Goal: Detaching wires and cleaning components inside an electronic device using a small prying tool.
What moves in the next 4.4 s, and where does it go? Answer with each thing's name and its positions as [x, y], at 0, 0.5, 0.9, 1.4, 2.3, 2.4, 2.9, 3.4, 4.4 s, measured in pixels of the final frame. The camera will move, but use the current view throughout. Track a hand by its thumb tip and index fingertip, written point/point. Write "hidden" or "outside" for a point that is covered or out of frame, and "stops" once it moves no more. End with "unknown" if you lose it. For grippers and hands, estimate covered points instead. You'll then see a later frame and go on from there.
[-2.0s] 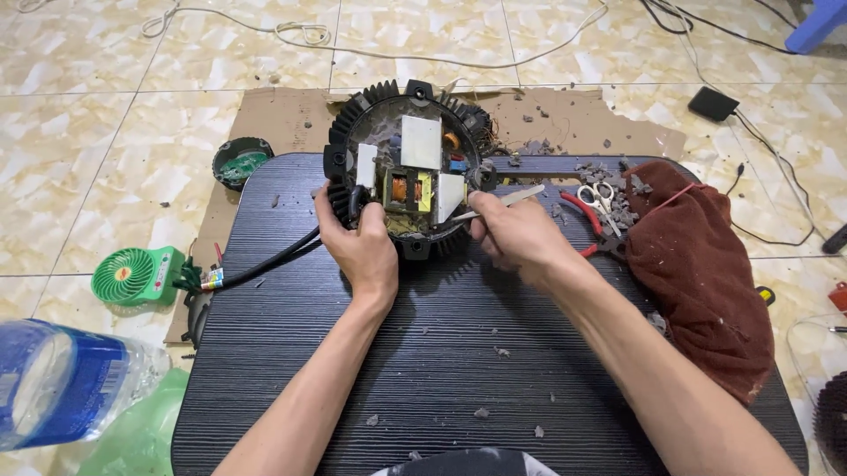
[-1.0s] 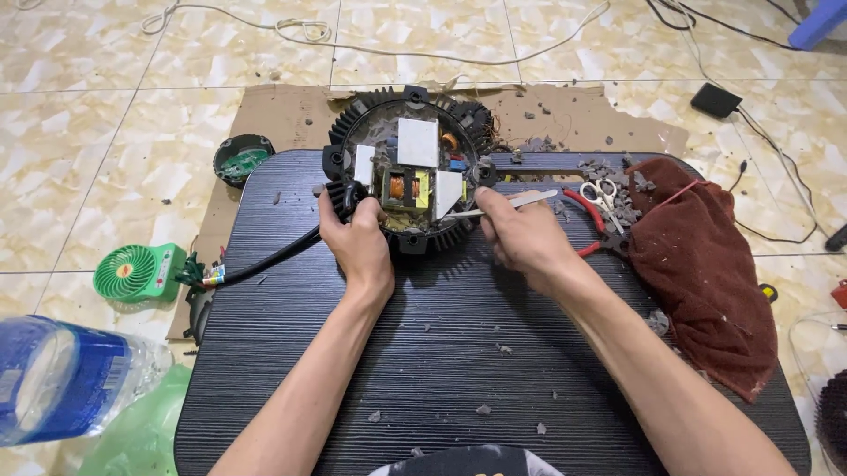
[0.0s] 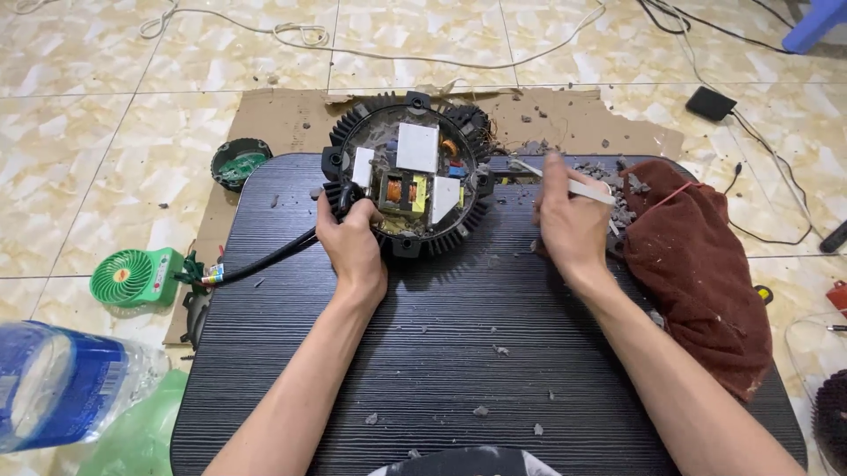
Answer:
metal tweezers: [562, 182] [505, 217] [499, 216] [497, 221] [500, 218] [503, 222] [502, 210] [504, 225] [499, 224]
right hand: [550, 155]/[529, 207] [482, 199]/[489, 238] [471, 209]/[480, 247] [463, 212]/[483, 250] [464, 220]/[476, 212] [468, 224]/[479, 216] [467, 218]/[478, 211] [467, 227]/[481, 222] [466, 229]/[483, 215]

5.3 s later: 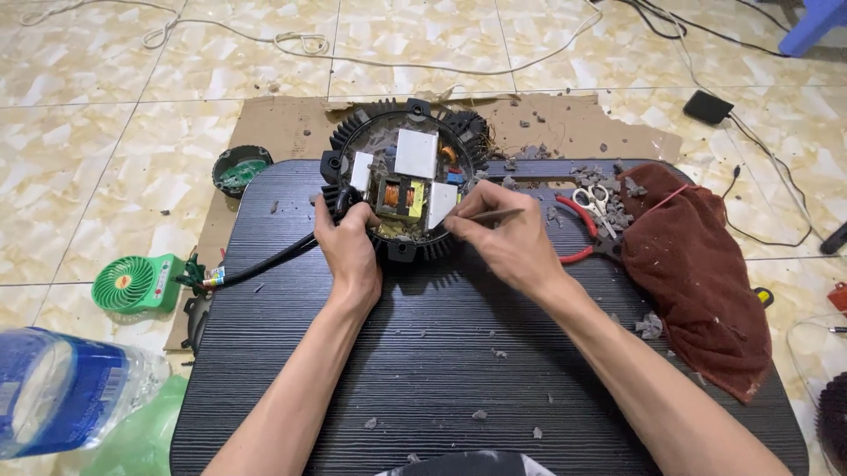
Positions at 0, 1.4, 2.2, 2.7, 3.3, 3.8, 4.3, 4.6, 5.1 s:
metal tweezers: [482, 217] [471, 194] [491, 218] [485, 217] [481, 193] [473, 194] [494, 219] [491, 228] [487, 209]
left hand: [380, 224]/[324, 198] [382, 234]/[352, 194] [382, 228]/[331, 197] [375, 228]/[353, 197] [383, 232]/[348, 196] [374, 229]/[352, 200] [372, 227]/[344, 195] [378, 219]/[328, 179] [381, 237]/[333, 181]
right hand: [446, 226]/[456, 223] [451, 214]/[452, 206] [459, 225]/[466, 216] [451, 225]/[454, 214] [460, 202]/[457, 192] [458, 193]/[458, 184] [486, 211]/[485, 200] [471, 221]/[470, 211] [460, 214]/[457, 205]

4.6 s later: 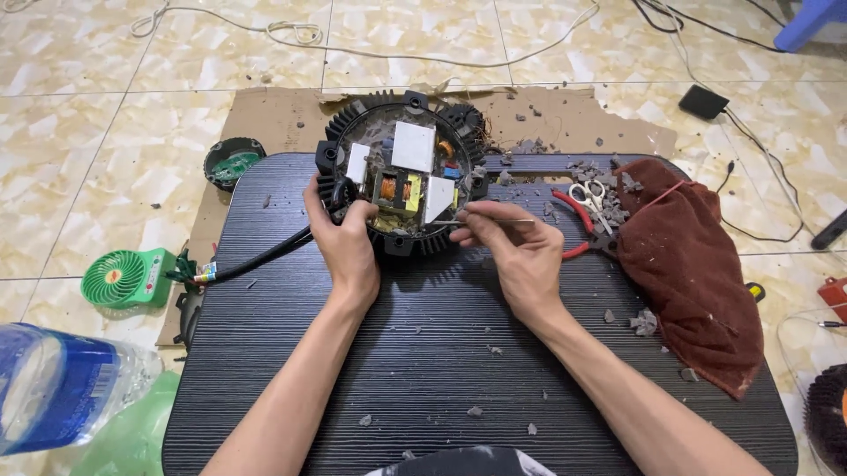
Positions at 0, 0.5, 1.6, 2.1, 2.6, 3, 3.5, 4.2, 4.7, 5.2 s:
metal tweezers: [486, 223] [482, 204] [474, 210] [482, 206] [470, 208] [437, 220] [438, 240] [426, 250] [485, 200] [480, 197]
left hand: [371, 214]/[320, 173] [374, 233]/[326, 175] [375, 228]/[332, 174] [371, 227]/[329, 173] [370, 229]/[322, 174] [368, 228]/[320, 174] [373, 225]/[328, 175] stops
right hand: [466, 217]/[465, 206] [454, 210]/[451, 201] [456, 215]/[449, 204] [470, 206]/[467, 198] [448, 214]/[445, 206] [424, 231]/[417, 232] [422, 242]/[416, 243] [404, 253]/[396, 246] [499, 182]/[479, 193] [480, 177]/[467, 190]

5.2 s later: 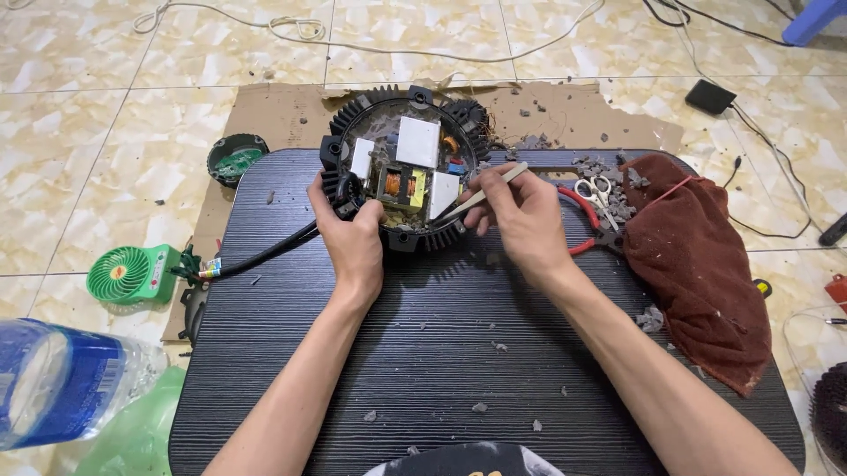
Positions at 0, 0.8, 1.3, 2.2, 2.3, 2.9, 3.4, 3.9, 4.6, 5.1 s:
metal tweezers: [486, 193] [536, 187] [511, 194] [466, 223] [494, 211] [464, 224] [450, 230] [555, 195] [437, 231] [547, 190]
left hand: [380, 223]/[329, 174] [376, 218]/[329, 172] [381, 222]/[331, 169] [385, 217]/[334, 163] [383, 220]/[330, 166] [384, 218]/[336, 166] [387, 208]/[336, 168] stops
right hand: [486, 172]/[472, 185] [527, 176]/[517, 181] [525, 179]/[505, 184] [448, 223]/[436, 215] [468, 208]/[457, 197] [452, 220]/[448, 211] [438, 228]/[425, 223] [530, 184]/[524, 174] [427, 229]/[411, 230] [544, 183]/[539, 176]

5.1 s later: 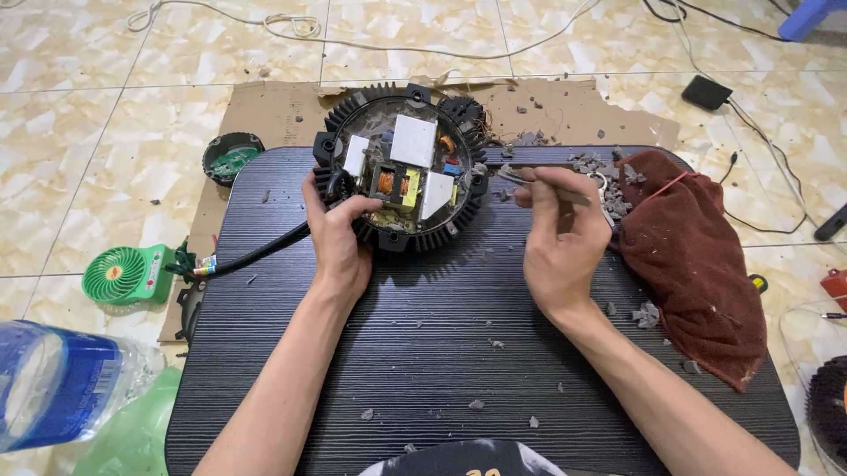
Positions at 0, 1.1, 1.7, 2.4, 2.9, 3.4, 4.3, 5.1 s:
metal tweezers: [544, 188] [454, 225] [502, 197] [485, 224] [481, 215] [468, 223] [467, 228] [485, 212]
left hand: [383, 207]/[332, 165] [381, 204]/[331, 163] [375, 209]/[328, 168] [376, 206]/[330, 167] [370, 209]/[326, 172] [382, 210]/[336, 169] [385, 208]/[343, 161] [378, 204]/[354, 163]
right hand: [541, 180]/[535, 173] [443, 223]/[427, 219] [496, 187]/[492, 182] [472, 224]/[465, 213] [464, 216]/[456, 205] [450, 221]/[437, 215] [455, 226]/[443, 220] [473, 209]/[471, 207]

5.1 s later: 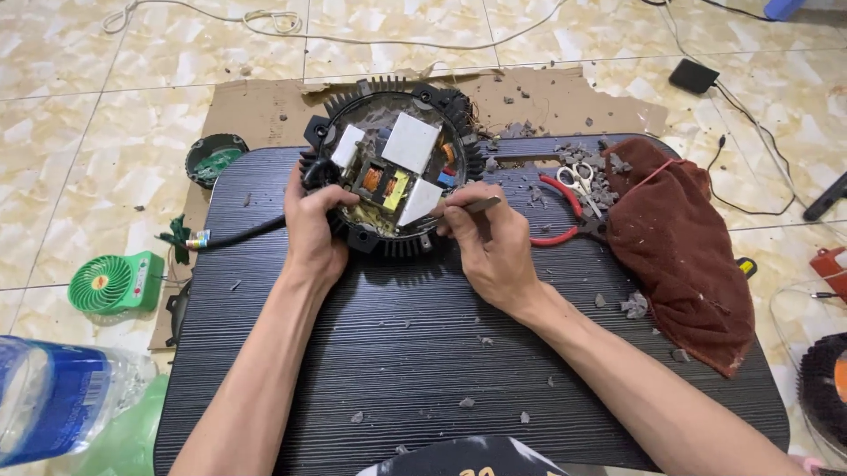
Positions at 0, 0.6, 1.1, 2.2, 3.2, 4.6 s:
left hand: [356, 204]/[330, 163] [356, 189]/[336, 170] [351, 190]/[309, 176] stops
right hand: [451, 206]/[449, 204] [470, 203]/[465, 202] [463, 211]/[458, 207] [439, 216]/[447, 221] [447, 202]/[451, 207] [439, 205]/[442, 212]

